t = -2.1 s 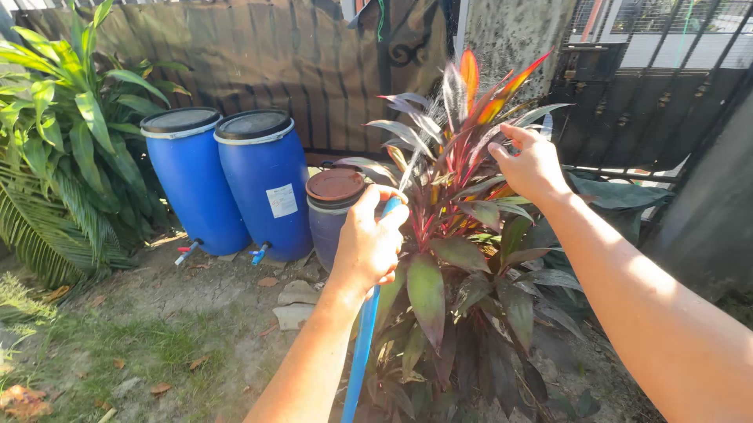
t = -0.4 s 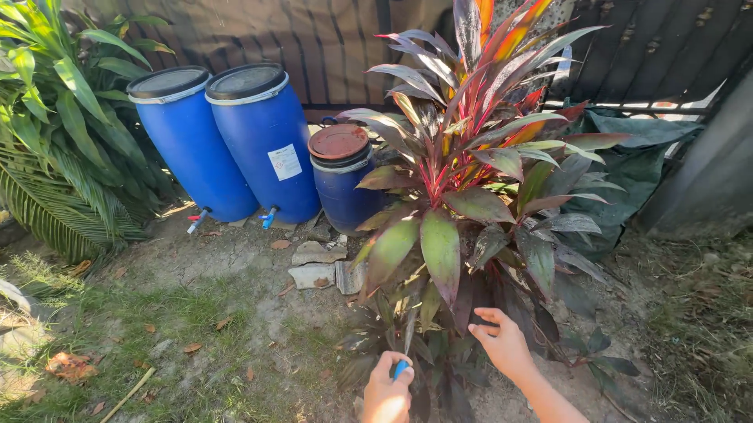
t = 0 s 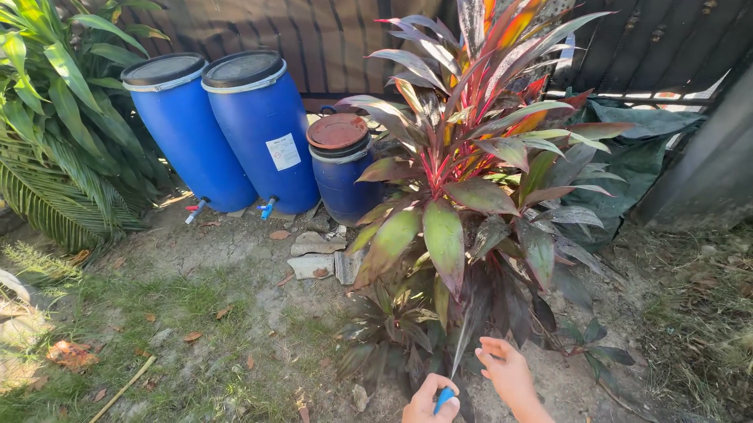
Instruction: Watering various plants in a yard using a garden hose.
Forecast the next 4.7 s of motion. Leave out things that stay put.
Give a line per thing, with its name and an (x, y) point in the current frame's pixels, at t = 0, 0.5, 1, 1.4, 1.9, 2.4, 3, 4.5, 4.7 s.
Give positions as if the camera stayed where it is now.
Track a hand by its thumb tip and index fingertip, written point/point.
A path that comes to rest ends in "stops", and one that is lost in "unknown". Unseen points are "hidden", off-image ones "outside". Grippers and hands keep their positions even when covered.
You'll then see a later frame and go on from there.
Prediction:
blue garden hose: (444, 399) (369, 403) (321, 417) outside outside outside outside outside outside
left hand: (453, 402)/(450, 392) (377, 406)/(377, 397) (329, 421)/(328, 410) outside outside outside outside outside outside
right hand: (479, 351)/(482, 340) (456, 364)/(463, 353) (461, 388)/(479, 370) (451, 420)/(469, 396) outside/(504, 416) outside outside outside outside

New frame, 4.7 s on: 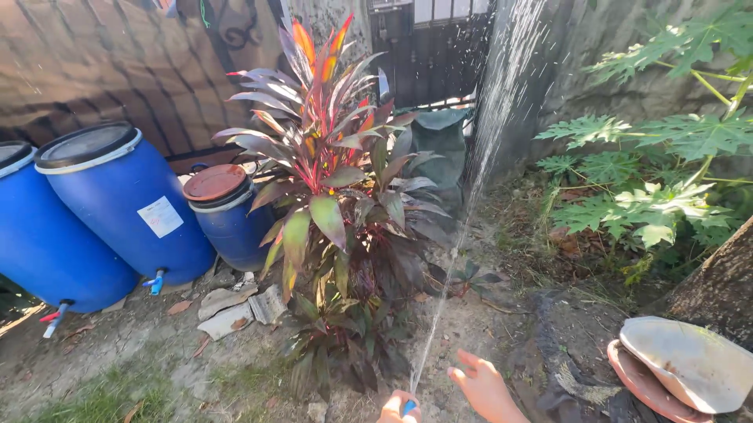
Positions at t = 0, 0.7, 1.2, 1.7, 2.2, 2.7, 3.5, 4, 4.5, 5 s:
blue garden hose: (408, 408) (351, 306) (344, 322) (335, 312) (325, 265) (393, 376) (362, 361) outside (346, 391) (405, 356)
left hand: (413, 408)/(413, 403) (362, 306)/(359, 298) (355, 320)/(351, 312) (343, 308)/(343, 303) (334, 260)/(332, 255) (396, 369)/(395, 366) (370, 359)/(370, 351) (293, 418)/(289, 415) unknown
right hand: (452, 372)/(462, 353) (399, 284)/(409, 262) (399, 296)/(409, 273) (389, 289)/(399, 270) (357, 235)/(369, 209) (436, 359)/(442, 348) (416, 297)/(423, 267) (308, 348)/(309, 311) (419, 381)/(421, 369) (407, 303)/(396, 323)

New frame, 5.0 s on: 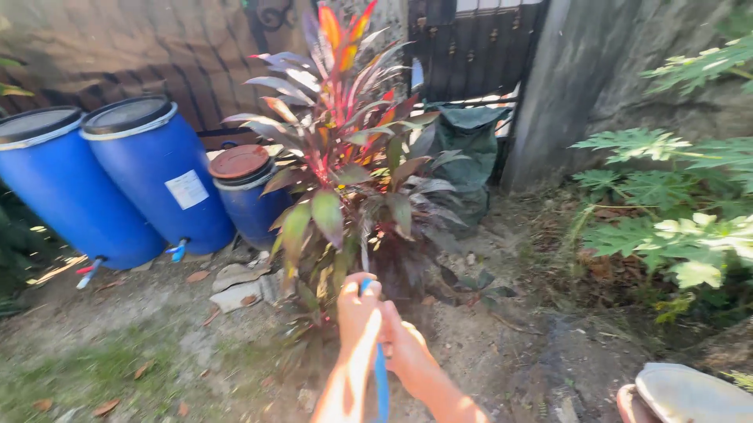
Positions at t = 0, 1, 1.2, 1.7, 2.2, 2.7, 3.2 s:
blue garden hose: (381, 364) (414, 223) (425, 227) (434, 238) (429, 247) (371, 258) (360, 240)
left hand: (374, 285)/(371, 280) (347, 179)/(344, 176) (358, 184)/(356, 183) (393, 176)/(391, 175) (395, 178)/(392, 177) (340, 179)/(338, 178) (337, 166)/(335, 166)
right hand: (392, 308)/(379, 328) (453, 231)/(449, 261) (470, 240)/(468, 259) (467, 274)/(469, 277) (455, 297)/(452, 281) (396, 304)/(393, 291) (382, 276)/(384, 292)

